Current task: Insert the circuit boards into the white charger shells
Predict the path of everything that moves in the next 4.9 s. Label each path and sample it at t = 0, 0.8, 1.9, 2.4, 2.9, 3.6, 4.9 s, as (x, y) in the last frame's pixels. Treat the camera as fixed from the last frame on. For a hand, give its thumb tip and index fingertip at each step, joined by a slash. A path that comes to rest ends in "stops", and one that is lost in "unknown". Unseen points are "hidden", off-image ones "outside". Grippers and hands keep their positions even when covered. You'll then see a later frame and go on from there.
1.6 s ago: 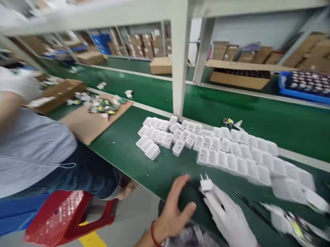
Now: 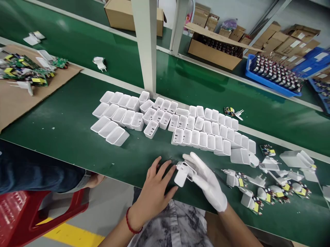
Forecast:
white charger with plug cap: (184, 173) (212, 167) (281, 120) stops
circuit board with plug cap: (231, 111) (231, 111) (261, 121) (286, 112) (217, 179) (205, 184) (191, 165)
white charger shell: (178, 137) (178, 137) (175, 136) (174, 136) (174, 142) (174, 142) (182, 170)
left hand: (174, 184)/(177, 168) (190, 182)/(193, 165) unknown
right hand: (190, 174)/(188, 155) (218, 162)/(207, 155) (262, 128)/(259, 117) (290, 110)/(276, 110) (221, 176)/(200, 164) (199, 193)/(208, 168) (195, 181)/(195, 159)

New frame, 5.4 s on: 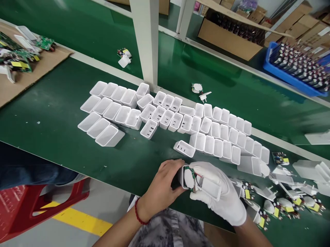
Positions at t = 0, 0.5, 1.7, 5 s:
white charger shell: (183, 177) (182, 177) (184, 178) (190, 183)

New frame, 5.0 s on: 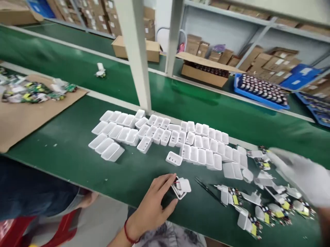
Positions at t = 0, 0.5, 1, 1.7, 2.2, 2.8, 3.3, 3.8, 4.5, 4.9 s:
circuit board with plug cap: (180, 186) (177, 184) (177, 184) (169, 189) (168, 191) (175, 197) (254, 123) (258, 128) stops
white charger shell: (178, 189) (175, 190) (172, 191) (171, 191) (171, 190) (178, 197) (246, 126) (255, 132) stops
white charger shell: (174, 159) (174, 159) (174, 159) (174, 159) (174, 159) (174, 159) (174, 159) (173, 158) (176, 180) (173, 185)
circuit board with plug cap: (260, 152) (260, 152) (260, 152) (260, 152) (260, 152) (260, 152) hidden hidden hidden (180, 184)
left hand: (172, 197)/(175, 174) (170, 194)/(177, 180) (162, 194)/(167, 179) (156, 190)/(161, 178) (157, 188)/(163, 179) (157, 187)/(163, 181) (170, 178)/(172, 165) (177, 164)/(176, 161) (176, 188)/(174, 170) (175, 192)/(174, 172)

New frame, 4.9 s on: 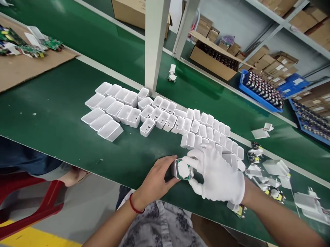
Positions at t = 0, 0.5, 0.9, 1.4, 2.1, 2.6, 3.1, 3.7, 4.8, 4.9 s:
white charger shell: (176, 169) (177, 168) (176, 168) (177, 168) (177, 169) (189, 177) (175, 171) (179, 178) (263, 133) (263, 131)
circuit board with plug cap: (184, 169) (183, 165) (182, 165) (181, 164) (182, 163) (200, 172) (170, 167) (173, 177) (278, 130) (277, 128)
left hand: (177, 176)/(179, 157) (177, 175)/(179, 156) (177, 175)/(179, 156) (176, 174)/(179, 155) (176, 176)/(179, 158) (160, 175)/(161, 160) (154, 172)/(157, 161) (159, 172)/(161, 160) (190, 158)/(193, 145) (191, 156)/(193, 143)
right hand: (194, 176)/(190, 170) (191, 172)/(190, 169) (189, 172)/(188, 170) (187, 172)/(187, 170) (180, 180)/(183, 165) (169, 175)/(170, 163) (169, 185)/(173, 171) (179, 183)/(175, 176) (269, 130)/(276, 128) (270, 128)/(278, 127)

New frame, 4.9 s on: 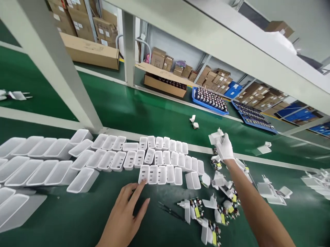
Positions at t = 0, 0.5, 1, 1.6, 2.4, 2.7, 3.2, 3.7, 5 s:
white charger shell: (214, 139) (226, 141) stops
circuit board with plug cap: (220, 136) (223, 139) (227, 143) (227, 143) (227, 143) (227, 143) hidden hidden hidden
white charger shell: (144, 174) (140, 189) (136, 208) (123, 230) (123, 228) (122, 227) (120, 230) (122, 230) (124, 237)
circuit board with plug cap: (194, 123) (200, 123) (202, 130) (142, 232) (124, 225) (122, 223) (117, 227) (124, 220) (116, 246)
right hand: (216, 137)/(222, 133) (203, 122)/(206, 121) (202, 126)/(204, 127) (148, 235)/(154, 192) outside/(135, 191) (123, 246)/(131, 195) outside/(126, 198) (129, 236)/(119, 221) (131, 232)/(128, 211)

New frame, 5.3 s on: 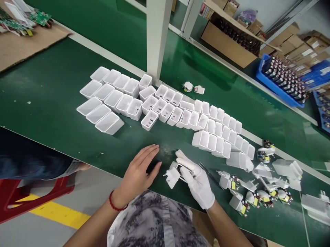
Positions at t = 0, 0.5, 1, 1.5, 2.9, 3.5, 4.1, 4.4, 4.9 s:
white charger shell: (181, 172) (188, 177) (286, 107) (290, 136) stops
circuit board with plug cap: (176, 174) (185, 181) (287, 104) (294, 132) stops
white charger shell: (203, 139) (203, 139) (203, 139) (196, 143) (176, 165) stops
circuit board with plug cap: (189, 87) (189, 87) (189, 87) (209, 102) (183, 165) (182, 165) (182, 163) (183, 162) (183, 159)
left hand: (159, 162)/(163, 149) (161, 165)/(167, 153) (182, 157)/(184, 146) (191, 151)/(193, 151) (176, 173)/(179, 152) (175, 171)/(179, 152) (177, 173)/(177, 153) (175, 175)/(179, 156) (169, 177)/(173, 159)
right hand: (181, 169)/(176, 160) (189, 182)/(185, 166) (259, 111)/(259, 112) (214, 107)/(215, 100) (191, 169)/(189, 171) (187, 168)/(189, 169) (197, 183)/(194, 177) (179, 180)/(183, 166) (183, 173)/(180, 164)

